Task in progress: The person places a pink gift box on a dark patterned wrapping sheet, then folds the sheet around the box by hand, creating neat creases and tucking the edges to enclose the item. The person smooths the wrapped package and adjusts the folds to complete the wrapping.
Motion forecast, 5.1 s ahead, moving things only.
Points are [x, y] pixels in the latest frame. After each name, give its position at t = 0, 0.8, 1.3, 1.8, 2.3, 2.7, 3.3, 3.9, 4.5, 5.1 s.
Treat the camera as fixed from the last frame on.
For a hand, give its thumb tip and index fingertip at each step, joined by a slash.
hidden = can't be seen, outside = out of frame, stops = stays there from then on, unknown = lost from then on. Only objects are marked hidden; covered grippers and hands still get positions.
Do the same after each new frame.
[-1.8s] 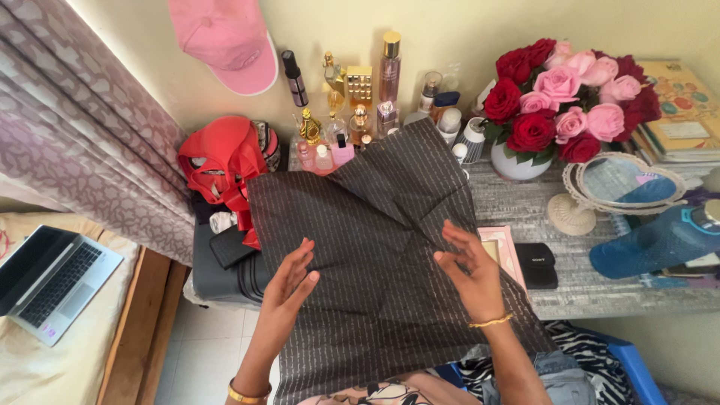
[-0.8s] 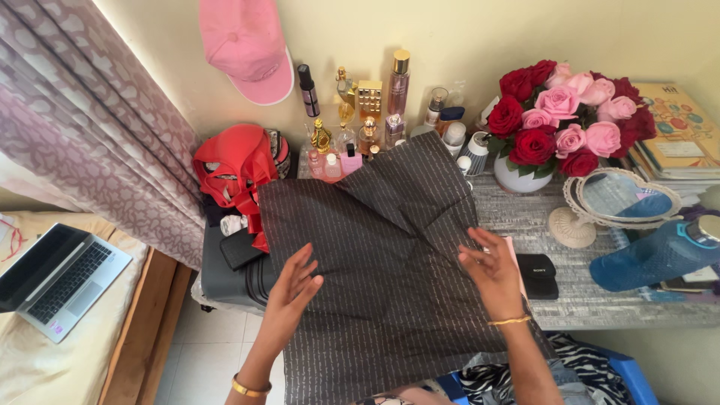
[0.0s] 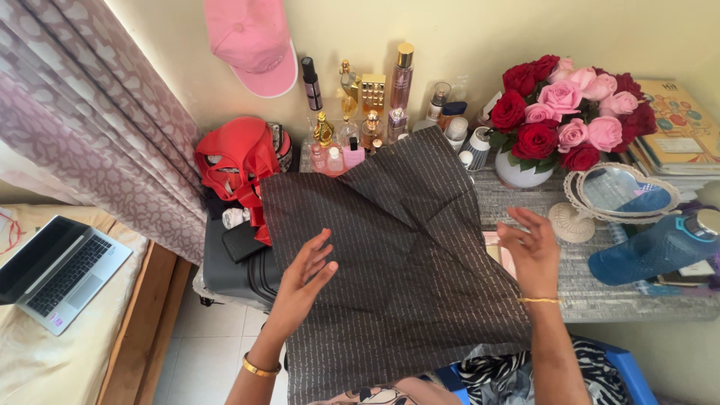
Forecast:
dark pinstriped wrapping sheet: [385, 270] [385, 270] [386, 258] [385, 262] [388, 264] [395, 263] [396, 263] [410, 274] [415, 269] [409, 269]
pink perfume gift box: [498, 254] [498, 254] [507, 254] [511, 259] [516, 273] [521, 271] [622, 238] [417, 261] [404, 264] [400, 266]
left hand: [333, 264]/[326, 231] [393, 274]/[387, 246] [395, 306]/[390, 280] [393, 313]/[389, 283] [389, 308]/[390, 284] [394, 310]/[391, 283] [402, 322]/[392, 284] [412, 334]/[402, 307] [396, 337]/[386, 308] [366, 319]/[364, 313]
right hand: [503, 234]/[520, 212] [518, 257]/[531, 251] [507, 289]/[521, 281] [508, 287]/[532, 288] [516, 304]/[527, 307] [521, 298]/[516, 301] [642, 286]/[650, 286] [443, 275]/[436, 278] [433, 276]/[432, 282] [428, 277]/[440, 288]

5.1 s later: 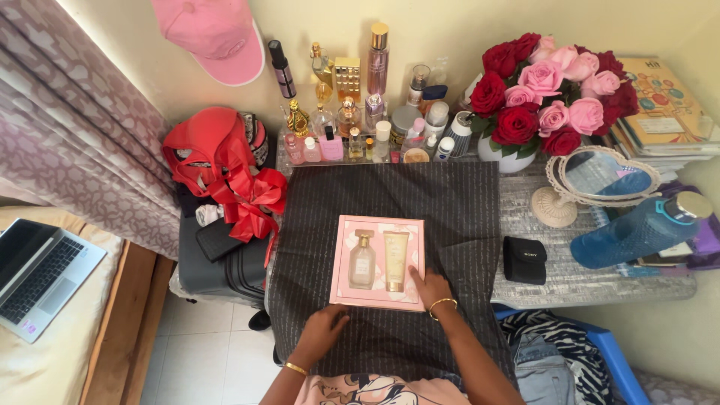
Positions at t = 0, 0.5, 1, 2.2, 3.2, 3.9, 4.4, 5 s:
left hand: [347, 318]/[345, 311] [341, 309]/[335, 308] [343, 293]/[328, 273] [350, 287]/[336, 266] [348, 286]/[335, 267] [27, 286]/outside unknown
right hand: [411, 269]/[424, 279] [416, 264]/[438, 267] [401, 284]/[426, 265] [410, 282]/[422, 264] [411, 282]/[422, 264] unknown

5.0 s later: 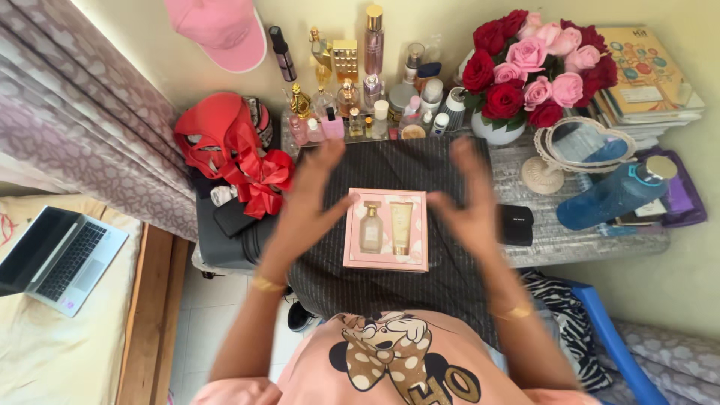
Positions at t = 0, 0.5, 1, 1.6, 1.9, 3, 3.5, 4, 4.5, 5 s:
dark pinstriped wrapping sheet: [388, 231] [388, 231] [389, 225] [367, 224] [365, 226] [391, 227] [392, 233] [393, 231] [387, 224] [374, 220]
left hand: [354, 202]/[336, 150] [337, 249]/[314, 230] [362, 248]/[343, 225] [365, 250]/[346, 230] [366, 251]/[346, 230] [361, 250]/[345, 233] [472, 237]/[472, 213] [476, 200]/[477, 194] [444, 173]/[454, 136] [405, 171]/[404, 159]
right hand: [432, 202]/[463, 152] [457, 240]/[486, 227] [476, 241]/[482, 247] [416, 237]/[423, 205] [403, 233]/[409, 202] [496, 311]/[499, 321] [480, 307]/[480, 297] [476, 311]/[477, 298] [462, 324]/[463, 294] [424, 327]/[417, 296]

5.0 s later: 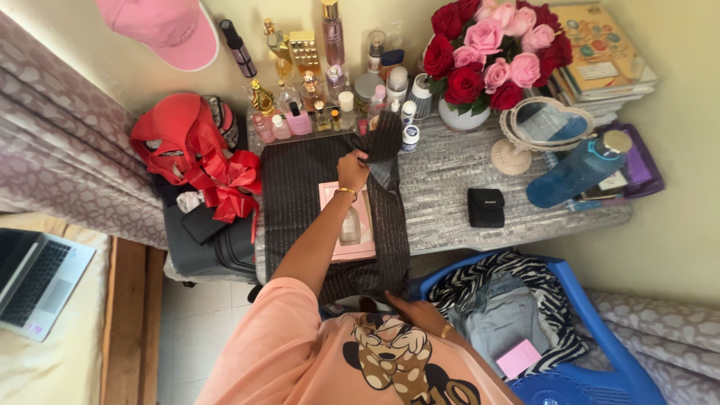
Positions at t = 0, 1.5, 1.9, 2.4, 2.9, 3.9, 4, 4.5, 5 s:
left hand: [368, 167]/[366, 155] [380, 231]/[374, 204] [370, 231]/[364, 202] [370, 229]/[364, 201] stops
right hand: [398, 321]/[388, 291] [357, 323]/[338, 299] [403, 254]/[408, 256] [389, 320]/[392, 316] [413, 332]/[423, 333] [403, 169]/[406, 166] [398, 136]/[394, 129] [375, 125]/[380, 129] [377, 146]/[378, 141]

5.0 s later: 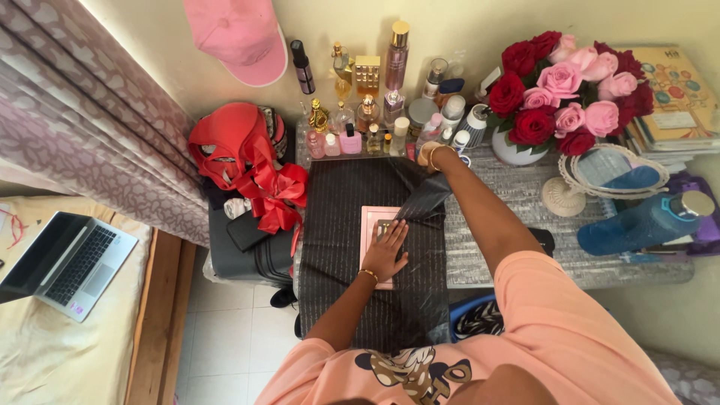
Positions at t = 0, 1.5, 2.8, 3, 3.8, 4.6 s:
pink perfume gift box: [378, 243] [378, 243] [387, 247] [387, 249] [391, 257] [392, 256]
left hand: [408, 255]/[406, 225] [404, 247]/[398, 222] [403, 246]/[363, 216] [407, 254]/[363, 218] [381, 255]/[369, 248] [383, 255]/[368, 239]
right hand: [426, 173]/[426, 168] [411, 232]/[438, 209] [405, 226]/[436, 201] [398, 222]/[431, 201] [387, 235]/[401, 203] [393, 208]/[410, 200]

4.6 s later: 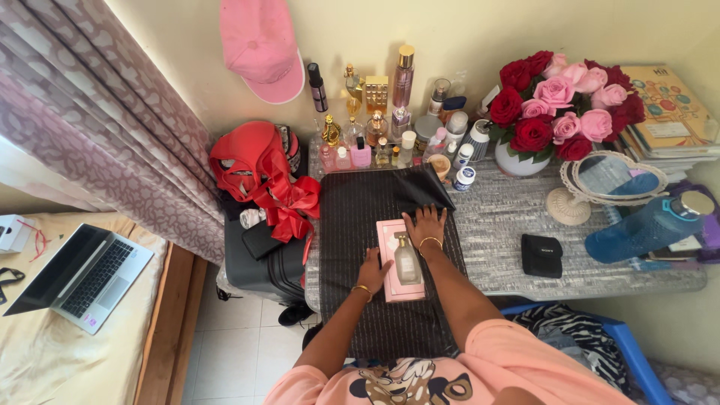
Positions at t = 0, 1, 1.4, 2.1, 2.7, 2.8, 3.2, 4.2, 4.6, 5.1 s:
left hand: [395, 259]/[379, 245] [427, 298]/[417, 257] [425, 298]/[417, 258] [427, 297]/[422, 259] [426, 296]/[419, 257] stops
right hand: [403, 214]/[419, 207] [426, 260]/[434, 233] [424, 274]/[435, 247] [420, 231]/[429, 211] [425, 241]/[433, 218] [429, 263]/[439, 239] [424, 297]/[432, 271] [425, 227]/[434, 213] [426, 216]/[433, 215] [430, 205]/[439, 202]

